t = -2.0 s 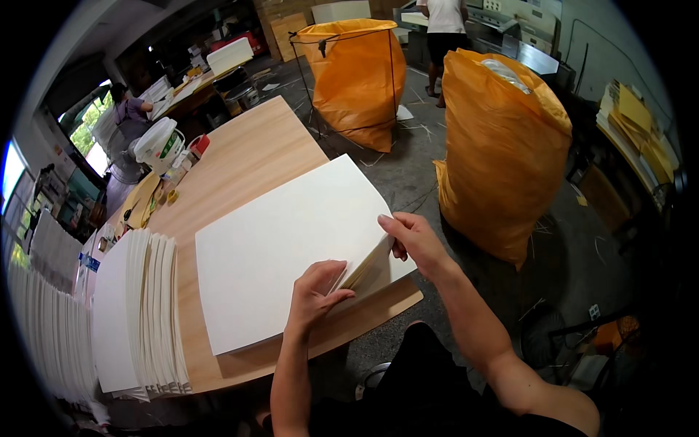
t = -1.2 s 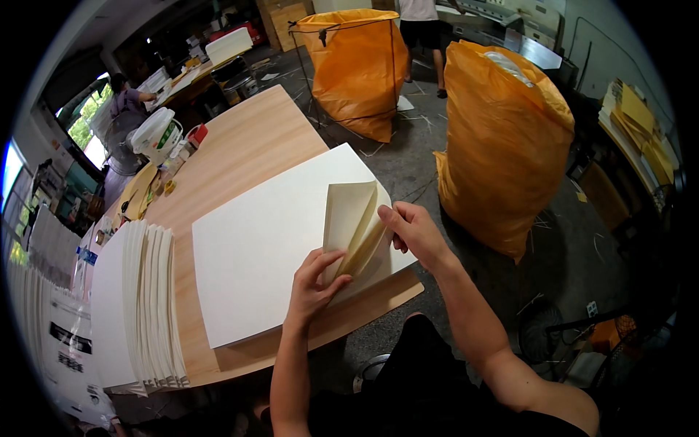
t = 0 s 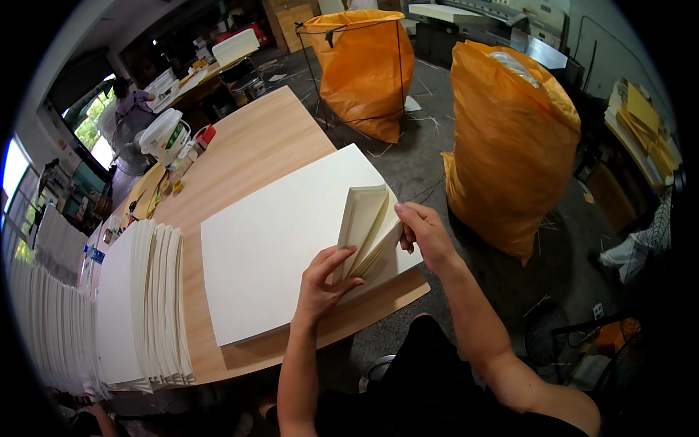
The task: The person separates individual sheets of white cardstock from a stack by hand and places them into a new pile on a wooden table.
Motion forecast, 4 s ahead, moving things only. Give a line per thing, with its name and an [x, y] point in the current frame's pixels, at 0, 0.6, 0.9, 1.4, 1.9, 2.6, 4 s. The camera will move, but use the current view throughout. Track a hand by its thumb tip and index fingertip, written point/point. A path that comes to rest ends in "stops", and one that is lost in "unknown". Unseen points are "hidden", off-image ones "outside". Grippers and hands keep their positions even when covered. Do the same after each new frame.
batch of white cardstock sheets: [291, 240] [302, 232] [303, 233] [298, 234] [301, 234] stops
left hand: [361, 281]/[354, 248] [363, 275]/[366, 248] [365, 268]/[363, 242] [353, 258]/[365, 247] [373, 280]/[366, 248] [358, 262]/[366, 237] [370, 274]/[369, 245]
right hand: [400, 210]/[410, 231] [382, 289]/[375, 272] [425, 253]/[434, 258] [387, 223]/[402, 238] [394, 215]/[398, 232] [398, 225]/[406, 241] [398, 216]/[405, 235]

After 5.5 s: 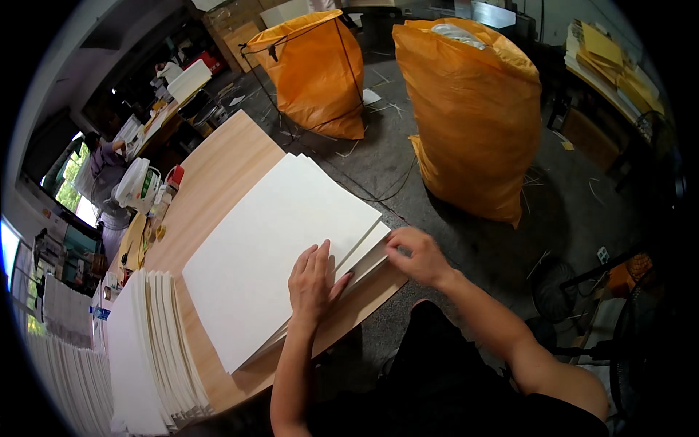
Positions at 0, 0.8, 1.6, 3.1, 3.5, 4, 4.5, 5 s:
left hand: [343, 272]/[325, 238] [334, 267]/[337, 246] [330, 266]/[350, 244] [338, 271]/[338, 244] [348, 278]/[346, 248] [350, 281]/[352, 250] [354, 271]/[331, 241] [335, 259]/[336, 228]
right hand: [386, 257]/[391, 251] [358, 218]/[367, 234] [359, 230]/[372, 241] [364, 218]/[372, 238] [365, 217]/[371, 234] [368, 292]/[358, 274] [375, 277]/[371, 265] [368, 237]/[386, 242]

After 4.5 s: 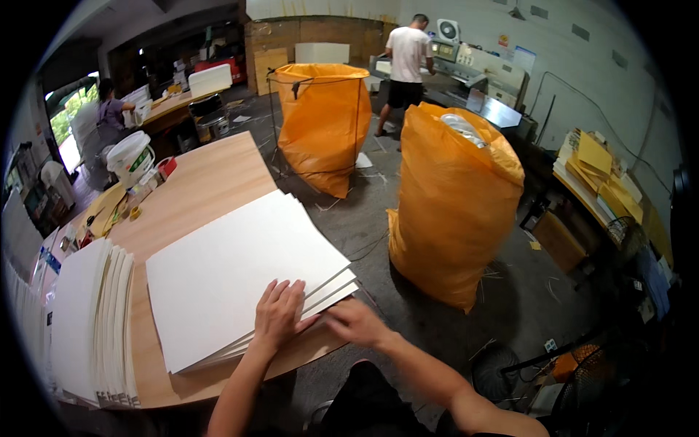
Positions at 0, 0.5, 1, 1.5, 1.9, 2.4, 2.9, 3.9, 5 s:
left hand: [314, 314]/[301, 281] [301, 299]/[311, 271] [304, 305]/[312, 286] [308, 322]/[312, 288] [299, 304]/[316, 289] [305, 317]/[313, 291] [307, 317]/[316, 292] [309, 319]/[316, 293] [212, 361]/[203, 356]
right hand: [332, 325]/[330, 313] [336, 288]/[349, 296] [334, 271]/[338, 287] [334, 271]/[337, 289] [337, 278]/[341, 295] [338, 274]/[343, 292] [335, 272]/[339, 289] [344, 295]/[350, 303] [316, 340]/[322, 322]

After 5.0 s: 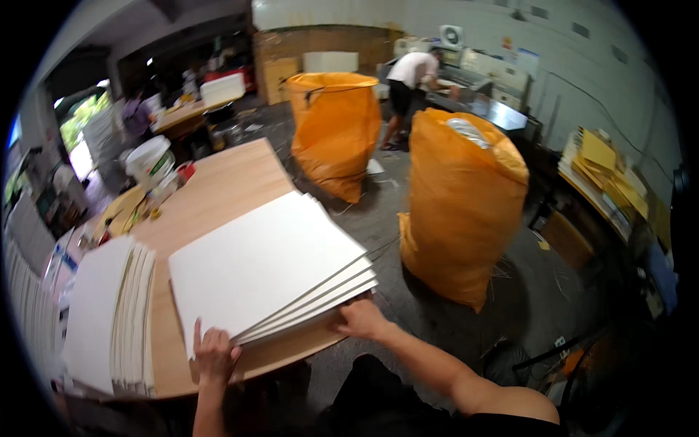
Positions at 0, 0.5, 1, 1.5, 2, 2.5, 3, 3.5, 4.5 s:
batch of white cardstock sheets: [262, 264] [265, 313] [260, 307] [261, 311] [249, 304] [114, 280] [96, 300] [98, 297] [110, 285]
batch of white cardstock sheets: hidden hidden hidden hidden hidden hidden hidden [54, 365] [193, 301]
left hand: [237, 348]/[229, 343] [270, 385]/[250, 382] [226, 365]/[242, 353] [248, 363]/[246, 352] [242, 357]/[233, 340] [116, 363]/[108, 347] [93, 381]/[95, 373] [117, 424]/[115, 406] [157, 397]/[131, 375]
right hand: [338, 329]/[345, 312] [349, 324]/[346, 301] [349, 315]/[344, 299] [359, 323]/[348, 303] [357, 303]/[352, 289] [165, 259]/[165, 252] [104, 298]/[109, 299] [103, 340]/[104, 354] [283, 286]/[266, 259]

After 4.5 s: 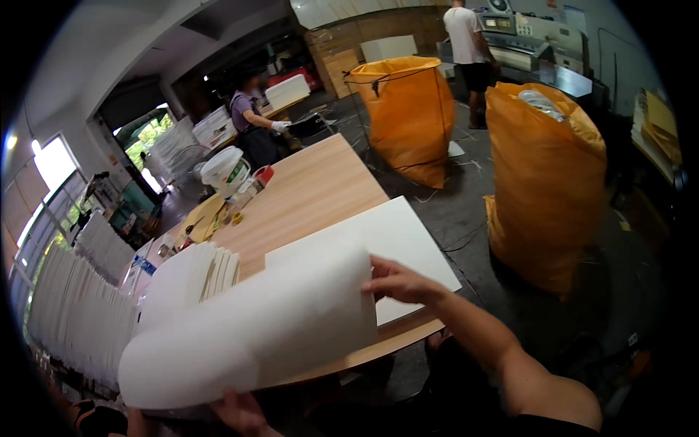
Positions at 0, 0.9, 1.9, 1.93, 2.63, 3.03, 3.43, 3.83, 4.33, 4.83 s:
batch of white cardstock sheets: [260, 322] [368, 267] [380, 251] [380, 250] [357, 261] [387, 246] [361, 269] [354, 267] stops
left hand: [229, 393]/[206, 373] [297, 356]/[302, 355] [284, 359]/[266, 346] [283, 361]/[265, 348] [293, 354]/[269, 344] [273, 343]/[256, 334] [396, 298]/[398, 291] [392, 296]/[393, 283] [398, 308]/[394, 285] [405, 313]/[396, 285]
right hand: [363, 286]/[347, 260] [430, 246]/[426, 241] [456, 297]/[463, 289] [453, 301]/[462, 294] [455, 298]/[468, 290] [453, 285]/[461, 291] [451, 287]/[467, 292] [426, 253]/[437, 270] [431, 243]/[436, 264] [429, 246]/[437, 262]

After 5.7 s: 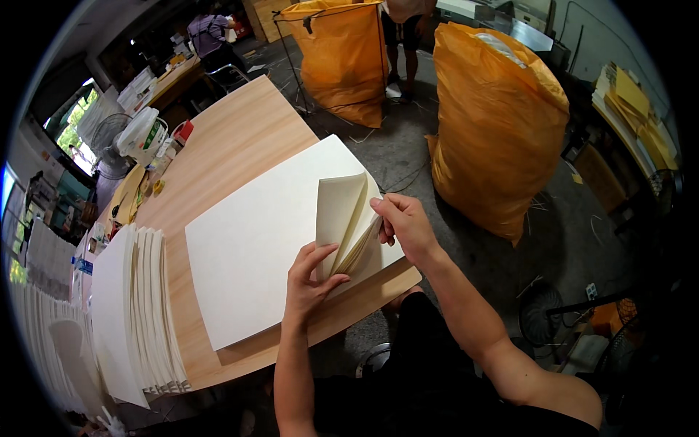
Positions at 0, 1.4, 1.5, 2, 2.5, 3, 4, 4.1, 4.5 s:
left hand: [350, 279]/[335, 244] [352, 275]/[350, 242] [350, 270]/[346, 240] [344, 257]/[348, 231] [347, 260]/[354, 240] [354, 276]/[355, 241] [350, 263]/[353, 236] [345, 254]/[350, 231] [359, 272]/[352, 243]
right hand: [374, 199]/[385, 222] [373, 279]/[371, 269] [371, 274]/[368, 260] [395, 228]/[413, 232] [383, 211]/[389, 227] [380, 211]/[389, 229] [384, 211]/[390, 229] [377, 213]/[387, 227] [385, 205]/[391, 224]

